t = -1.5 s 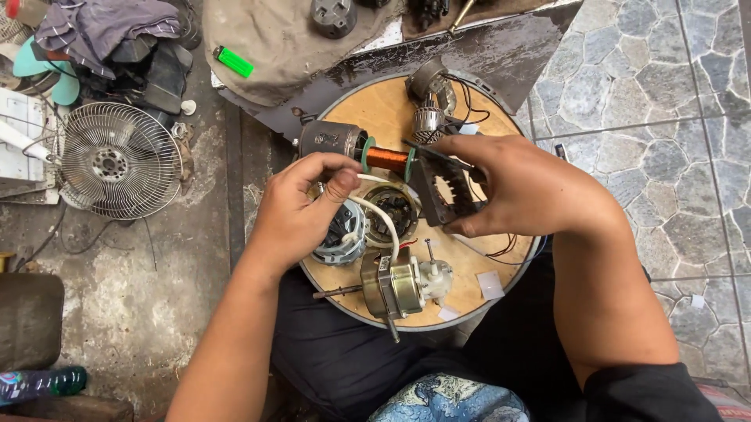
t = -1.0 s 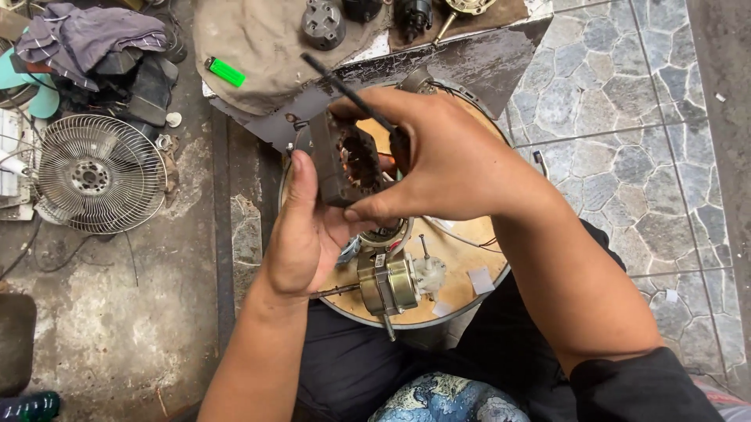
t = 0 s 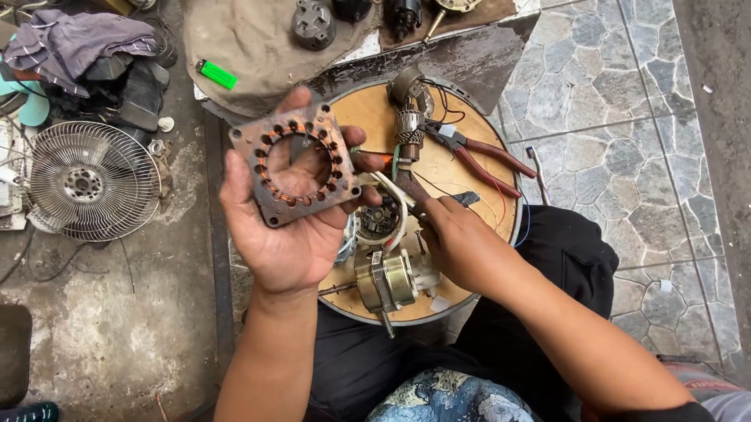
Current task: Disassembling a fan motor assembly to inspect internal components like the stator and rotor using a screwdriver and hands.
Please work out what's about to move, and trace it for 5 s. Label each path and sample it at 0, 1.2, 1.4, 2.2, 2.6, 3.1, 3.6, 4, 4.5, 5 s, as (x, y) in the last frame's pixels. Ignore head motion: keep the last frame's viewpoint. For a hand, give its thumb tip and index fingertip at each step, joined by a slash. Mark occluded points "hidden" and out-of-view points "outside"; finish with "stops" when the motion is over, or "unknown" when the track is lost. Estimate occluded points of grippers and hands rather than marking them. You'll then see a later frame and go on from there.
square metal stator core: (295, 164) (287, 207) (286, 200) (248, 160) (274, 116) (252, 141) (236, 168) (243, 208) (299, 239) (329, 251)
white cable with coloured wire ends: (394, 191) (394, 191) (394, 191) (394, 191) (394, 191) (340, 179) (353, 194) (382, 180) (363, 170) (363, 170)
left hand: (235, 153)/(304, 90) (231, 207)/(289, 141) (230, 199)/(287, 133) (189, 159)/(247, 91) (214, 109)/(278, 48) (196, 138)/(256, 76) (188, 167)/(236, 111) (193, 214)/(236, 152) (255, 242)/(297, 183) (293, 243)/(330, 197)
right hand: (426, 234)/(423, 216) (427, 227)/(404, 168) (432, 197)/(431, 165) (437, 163)/(418, 130) (410, 162)/(401, 139) (360, 221)/(348, 184) (401, 234)/(386, 211) (396, 179)/(392, 173) (361, 239)/(340, 181) (368, 253)/(366, 242)

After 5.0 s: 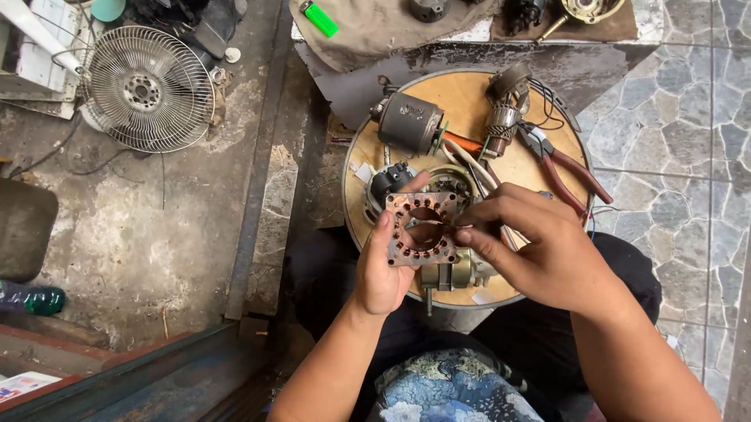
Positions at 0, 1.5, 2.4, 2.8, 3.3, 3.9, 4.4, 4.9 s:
square metal stator core: (421, 229) (456, 226) (461, 205) (464, 203) (463, 210) (458, 217) (459, 211) (452, 203)
left hand: (387, 211)/(428, 175) (424, 229)/(437, 217) (439, 239)/(431, 200) (443, 244)/(434, 208) (447, 247)/(439, 209) (444, 249)/(439, 217) (442, 243)/(437, 220) (433, 236)/(426, 210)
right hand: (465, 241)/(468, 230) (468, 237)/(466, 219) (475, 231)/(473, 215) (467, 240)/(461, 216) (468, 216)/(477, 199) (463, 217)/(466, 206) (462, 225)/(466, 209) (457, 216)/(467, 203)

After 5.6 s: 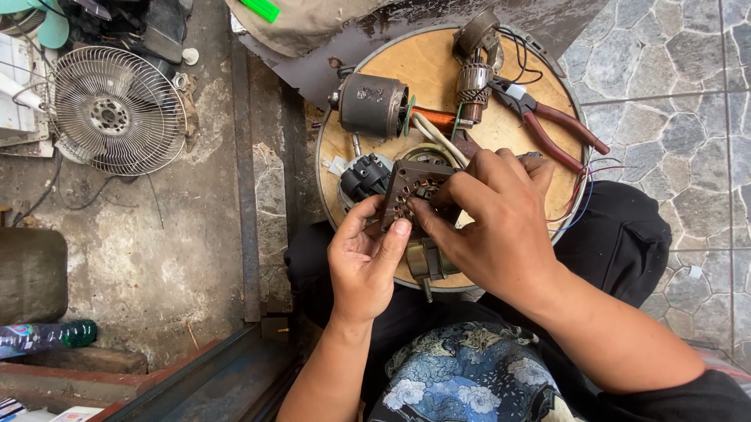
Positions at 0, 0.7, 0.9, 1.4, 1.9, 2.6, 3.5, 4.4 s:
square metal stator core: (420, 197) (418, 194) (418, 193) (413, 189) (409, 192) (411, 185) (412, 177) (426, 166)
left hand: (404, 231)/(395, 201) (403, 229)/(390, 199) (402, 228)/(386, 196) (402, 223)/(387, 190) (398, 220)/(386, 186) (402, 218)/(392, 186) (393, 213)/(380, 179) (411, 211)/(392, 175)
right hand: (422, 208)/(450, 211) (409, 194)/(450, 134) (411, 194)/(460, 99) (412, 192)/(455, 69) (413, 187)/(446, 75) (424, 225)/(416, 204) (426, 214)/(421, 195) (428, 209)/(414, 188)

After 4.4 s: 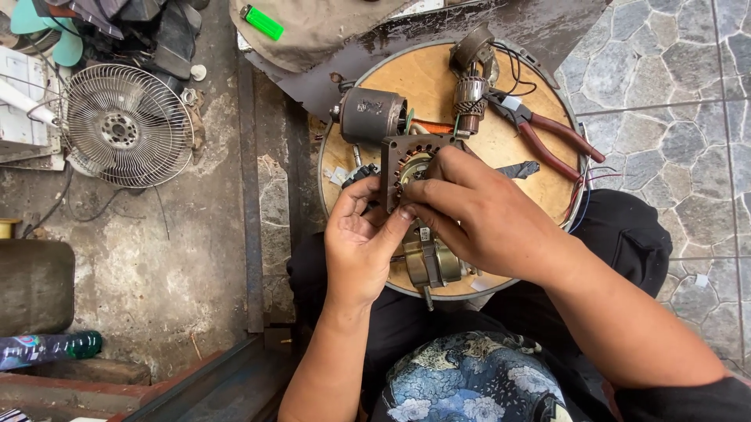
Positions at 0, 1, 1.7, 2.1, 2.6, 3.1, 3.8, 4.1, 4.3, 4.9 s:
square metal stator core: (420, 173) (409, 182) (403, 189) (400, 178) (367, 155) (352, 162) (342, 162) (329, 162) (322, 162) (310, 170)
white cable with coloured wire ends: (419, 129) (419, 129) (419, 129) (419, 129) (419, 129) (419, 129) (440, 161) (445, 174) (454, 188) (457, 151)
left hand: (406, 217)/(388, 183) (402, 223)/(394, 186) (396, 221)/(386, 191) (402, 209)/(384, 181) (354, 189)/(336, 167) (334, 197)/(321, 166) (326, 191)/(311, 167) (315, 190)/(303, 165) (306, 194)/(293, 165) (297, 205)/(297, 182)
right hand: (422, 215)/(408, 195) (413, 200)/(412, 185) (414, 206)/(413, 192) (426, 200)/(420, 173) (413, 186)/(409, 169) (411, 121)/(406, 88) (421, 142)/(402, 116) (433, 148)/(414, 148) (419, 172)/(417, 154) (435, 57)/(395, 94)

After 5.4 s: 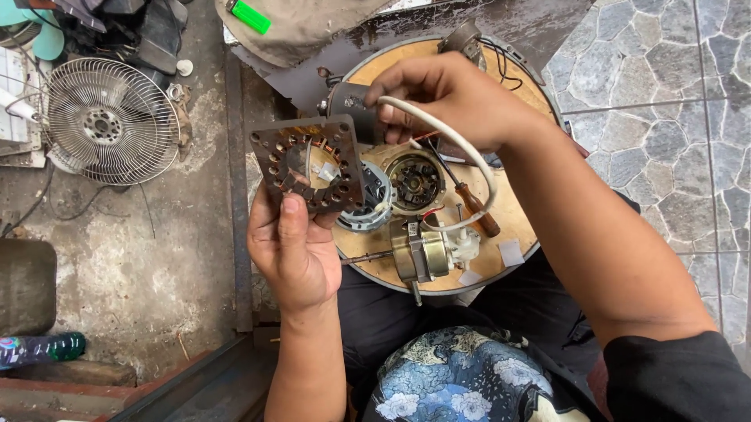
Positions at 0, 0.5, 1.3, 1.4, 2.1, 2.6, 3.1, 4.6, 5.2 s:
square metal stator core: (309, 164) (303, 174) (314, 162) (313, 158) (326, 154) (338, 93) (392, 123) (356, 131) (320, 217)
white cable with coloured wire ends: (458, 141) (473, 149) (485, 198) (458, 161) (459, 124) (476, 150) (475, 138) (508, 122) (515, 163)
left hand: (293, 203)/(291, 177) (286, 213)/(281, 183) (298, 198)/(296, 169) (297, 193)/(293, 168) (308, 186)/(302, 158) (327, 118)/(307, 94) (376, 139)/(374, 109) (331, 147)/(325, 114) (286, 242)/(277, 191)
right hand: (382, 114)/(372, 107) (391, 123)/(361, 87) (360, 120)/(358, 124) (372, 66)/(366, 60) (467, 144)/(464, 121) (466, 159)/(462, 144) (454, 152)/(447, 122) (479, 46)/(484, 33) (488, 53)/(500, 26)

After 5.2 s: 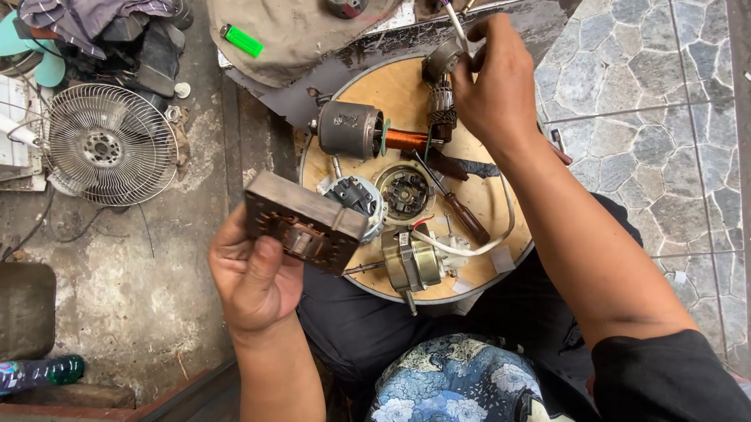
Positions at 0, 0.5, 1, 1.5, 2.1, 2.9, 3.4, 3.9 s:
square metal stator core: (305, 223) (333, 199) (364, 202) (376, 214) (391, 220) (390, 204) (388, 201) (396, 228)
white cable with coloured wire ends: (499, 164) (474, 110) stops
left hand: (273, 249)/(262, 199) (301, 227)/(294, 181) (336, 231)/(335, 193) (357, 241)/(345, 210) (372, 249)/(366, 214) (377, 244)/(363, 210) (387, 247)/(374, 210) (382, 250)/(378, 213)
right hand: (467, 60)/(476, 34) (419, 184)/(407, 140) (417, 193)/(404, 168) (424, 245)/(410, 208) (395, 210)/(394, 203) (416, 240)/(389, 211) (395, 241)/(385, 232) (385, 198)/(373, 184)

